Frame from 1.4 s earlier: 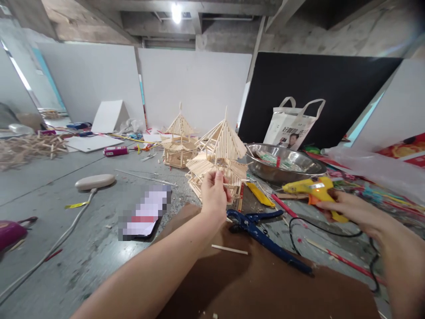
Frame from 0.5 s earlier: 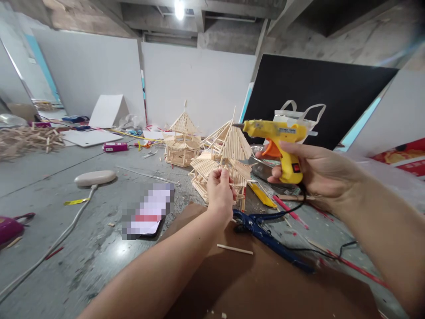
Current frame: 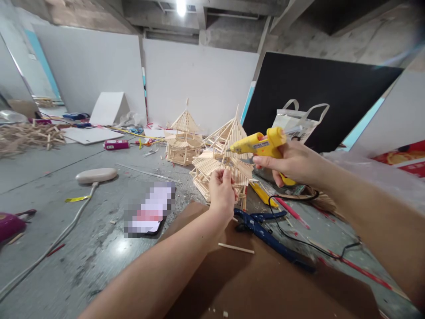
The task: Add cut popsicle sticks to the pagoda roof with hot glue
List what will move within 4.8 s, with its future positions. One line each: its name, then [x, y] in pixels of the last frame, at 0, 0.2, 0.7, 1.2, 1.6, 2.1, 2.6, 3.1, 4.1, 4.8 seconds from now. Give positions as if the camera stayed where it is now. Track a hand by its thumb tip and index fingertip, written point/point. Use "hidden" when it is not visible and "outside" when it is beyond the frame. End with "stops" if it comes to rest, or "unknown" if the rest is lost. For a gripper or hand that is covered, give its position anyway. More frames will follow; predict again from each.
yellow hot glue gun: [267, 146] [263, 147] [259, 148] [259, 146] [260, 145] [257, 148] [271, 143] [297, 160] [293, 162] [264, 156]
left hand: [229, 169]/[229, 175] [229, 170]/[229, 175] [229, 168]/[229, 174] [229, 168]/[228, 173] [228, 168]/[228, 174] [228, 168]/[229, 174] [226, 165]/[228, 171] [224, 158]/[227, 162] [225, 156]/[230, 160] [227, 156]/[231, 159]
right hand: [254, 160]/[259, 167] [250, 162]/[260, 171] [249, 162]/[261, 171] [247, 162]/[264, 170] [248, 161]/[259, 167] [245, 163]/[258, 169] [257, 156]/[268, 167] [279, 168]/[281, 175] [277, 172]/[280, 176] [254, 165]/[256, 174]

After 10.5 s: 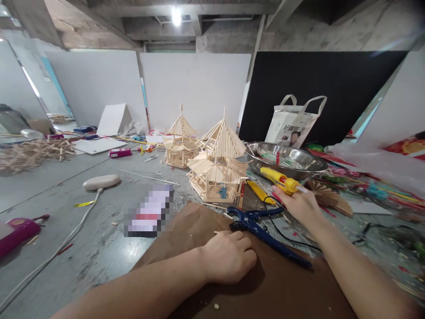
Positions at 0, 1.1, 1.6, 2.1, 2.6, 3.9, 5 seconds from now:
yellow hot glue gun: [280, 181] [281, 180] [287, 178] [285, 179] [281, 179] [281, 183] [270, 188]
wooden stick: [219, 232] [224, 221] [218, 222] [225, 246] stops
left hand: [253, 264]/[247, 262] [258, 271]/[261, 253] [249, 248]/[250, 246] [206, 190]/[205, 184] [209, 188]/[209, 188] [213, 195]/[213, 198] [194, 181]/[197, 176]
right hand: [276, 188]/[278, 191] [271, 187]/[274, 195] [275, 184]/[277, 190] [276, 186]/[276, 192] [272, 187]/[274, 193] [272, 184]/[270, 182] [265, 191]/[262, 190]

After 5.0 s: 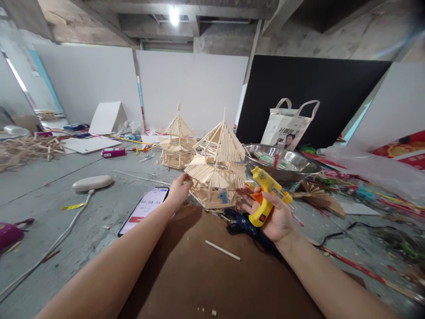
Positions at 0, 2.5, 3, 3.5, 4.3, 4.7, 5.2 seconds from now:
yellow hot glue gun: [268, 191] [304, 188] [307, 200] [304, 204] stops
brown paper sheet: [239, 278] [234, 258] [255, 277] [224, 267] stops
left hand: [191, 182]/[194, 177] outside/[282, 311] outside/[261, 276] [278, 308]/[266, 289] [254, 272]/[244, 271] [225, 244]/[219, 237] [211, 256]/[209, 253]
right hand: [263, 193]/[260, 192] [297, 180]/[293, 184] [304, 193]/[309, 193] [297, 184]/[308, 196] [240, 222]/[237, 216] [237, 218]/[234, 219] [226, 235]/[225, 240]

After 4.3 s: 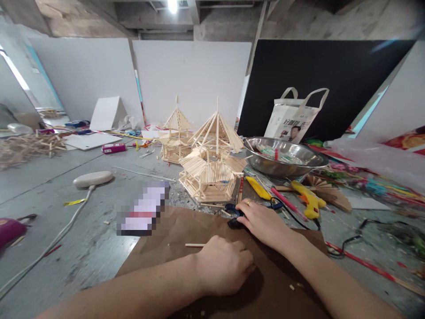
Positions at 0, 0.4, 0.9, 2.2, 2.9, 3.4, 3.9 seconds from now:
stick pagoda with finished roof: [177, 137] [177, 137] [177, 137] [177, 137] [177, 135] [177, 134] [168, 130]
left hand: [253, 269]/[244, 267] [224, 240]/[219, 232] [210, 252]/[207, 248] [195, 210]/[193, 219] unknown
right hand: [240, 217]/[237, 212] [237, 213]/[234, 215] [225, 231]/[224, 236] [220, 241]/[221, 245] [220, 240]/[220, 244] [219, 237]/[220, 242] [219, 237]/[219, 241]

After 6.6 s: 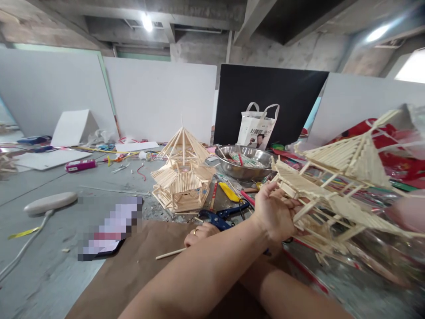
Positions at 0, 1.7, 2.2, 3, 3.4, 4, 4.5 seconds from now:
stick pagoda with finished roof: [339, 195] hidden [279, 201] stops
wooden stick: [172, 253] [172, 253] [172, 253] [191, 221] [195, 215] [194, 217] [191, 220]
right hand: [186, 248]/[189, 247] [188, 247]/[189, 245] [188, 246]/[189, 246] [195, 221]/[193, 224] [197, 216]/[195, 214] [196, 216]/[194, 217] [217, 220]/[223, 219]

